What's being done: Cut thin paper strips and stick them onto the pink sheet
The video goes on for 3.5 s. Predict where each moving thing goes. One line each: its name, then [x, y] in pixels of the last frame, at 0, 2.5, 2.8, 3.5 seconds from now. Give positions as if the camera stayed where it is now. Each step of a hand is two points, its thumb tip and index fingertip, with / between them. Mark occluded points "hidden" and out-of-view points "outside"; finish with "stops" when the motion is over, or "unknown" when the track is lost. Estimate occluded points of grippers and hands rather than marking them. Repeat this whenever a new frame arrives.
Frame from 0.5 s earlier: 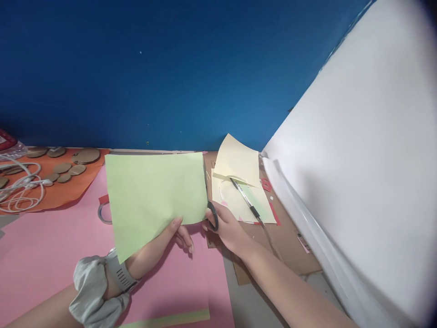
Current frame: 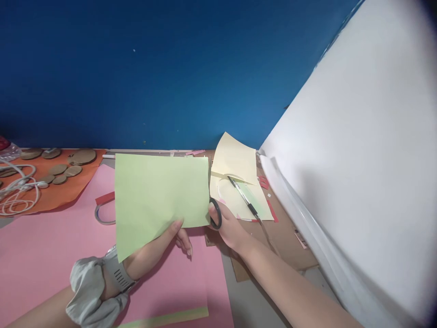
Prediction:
light green paper sheet: [161, 198] [169, 205] [169, 205] [176, 207]
black-handled scissors: [211, 198] [217, 190] [225, 188] [243, 183]
left hand: [184, 217]/[189, 252] [187, 224]/[188, 262] [187, 225]/[187, 263] [190, 229]/[187, 266]
right hand: [206, 201]/[197, 213] [214, 195]/[200, 206] unknown

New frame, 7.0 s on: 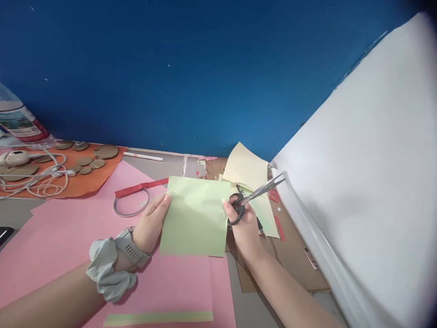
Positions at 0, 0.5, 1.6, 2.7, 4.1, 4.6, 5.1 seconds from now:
light green paper sheet: [197, 216] [204, 203] [185, 201] [190, 189] [183, 187] stops
black-handled scissors: [247, 199] [253, 196] [232, 198] [240, 196] [222, 198] [223, 197] [219, 200]
left hand: [172, 195]/[181, 195] [168, 192]/[185, 195] [167, 190]/[175, 189] [165, 183]/[167, 177] [159, 181]/[159, 182] [157, 179]/[151, 188] [159, 179]/[152, 189]
right hand: [223, 200]/[230, 207] [234, 195]/[235, 199] [213, 209]/[212, 208] [219, 201]/[222, 204] [209, 207]/[211, 209] stops

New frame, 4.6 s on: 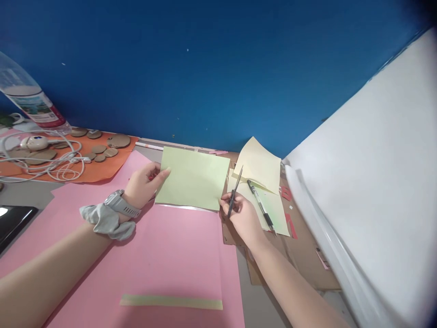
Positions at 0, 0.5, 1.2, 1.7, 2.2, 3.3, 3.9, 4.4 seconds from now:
light green paper sheet: [193, 179] [193, 180] [192, 179] [191, 179] [226, 163] [207, 168] [209, 175] [198, 182]
black-handled scissors: [234, 191] [230, 194] [229, 192] [231, 193] [265, 192] [261, 193] [255, 192] [244, 208]
right hand: [221, 201]/[222, 201] [220, 201]/[221, 202] [224, 205]/[220, 201] [220, 204]/[220, 201] [236, 191]/[235, 191] [237, 192]/[242, 200] [230, 195]/[234, 197] [218, 209]/[221, 212]

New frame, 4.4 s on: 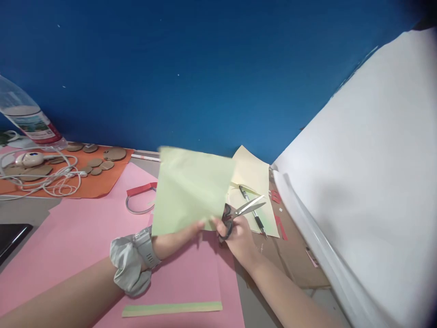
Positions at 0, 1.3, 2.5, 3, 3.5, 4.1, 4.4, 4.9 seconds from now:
light green paper sheet: [192, 190] [154, 177] [171, 180] [195, 200] [200, 190] [196, 205] [185, 240] [193, 252]
black-handled scissors: [236, 213] [202, 217] [234, 197] [242, 200] [246, 199] [242, 198] [237, 205] [240, 212]
left hand: [201, 225]/[197, 244] [190, 201]/[187, 226] [196, 209]/[189, 238] [212, 247]/[220, 236] unknown
right hand: [212, 216]/[215, 218] [207, 236]/[190, 230] [223, 209]/[214, 208] [223, 202]/[225, 206] [226, 201]/[228, 204] [226, 200]/[225, 205] [245, 220]/[251, 223] [259, 231]/[254, 230]

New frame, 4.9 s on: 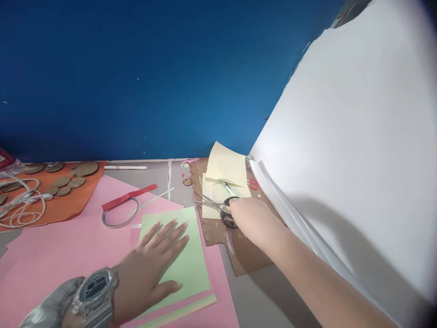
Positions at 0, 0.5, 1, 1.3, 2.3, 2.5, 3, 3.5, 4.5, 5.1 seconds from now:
light green paper sheet: [172, 254] [162, 258] [162, 258] [162, 258] [156, 259] [170, 242] [173, 257] [163, 246] [166, 253] [164, 252]
black-handled scissors: [218, 206] [210, 209] stops
pale yellow paper sheet: [227, 164] [226, 161] [215, 169] [182, 220] [235, 179] [243, 173] stops
left hand: [182, 280]/[193, 237] [185, 281]/[191, 233] [184, 284]/[187, 234] [176, 291]/[182, 242] [176, 216]/[171, 209] [168, 202]/[164, 207] [173, 211]/[169, 227] [166, 206]/[166, 219] [168, 210]/[165, 225] [167, 209]/[165, 223]
right hand: [241, 220]/[236, 219] [214, 179]/[215, 172] [203, 178]/[190, 166] [172, 255]/[157, 226] unknown

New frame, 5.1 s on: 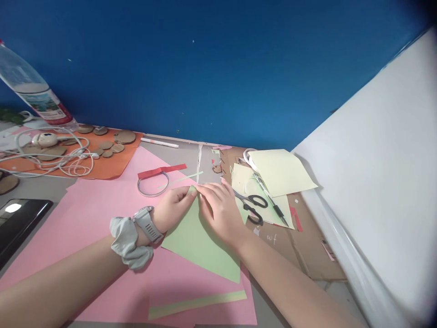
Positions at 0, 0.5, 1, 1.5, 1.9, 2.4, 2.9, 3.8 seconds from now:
light green paper sheet: [205, 233] [204, 231] [204, 231] [203, 235] [205, 239] [204, 235] [206, 229] [210, 244]
left hand: [198, 191]/[193, 203] [193, 184]/[197, 195] [192, 184]/[190, 198] [196, 187]/[193, 197] [196, 191]/[196, 199] [195, 187]/[192, 198] [192, 183]/[188, 196] [197, 193]/[195, 201]
right hand: [203, 198]/[191, 188] [196, 204]/[190, 188] [215, 196]/[213, 199] [213, 201]/[205, 199] [210, 200]/[210, 204] [213, 200]/[210, 205] [224, 199]/[226, 207] [225, 199]/[230, 217]

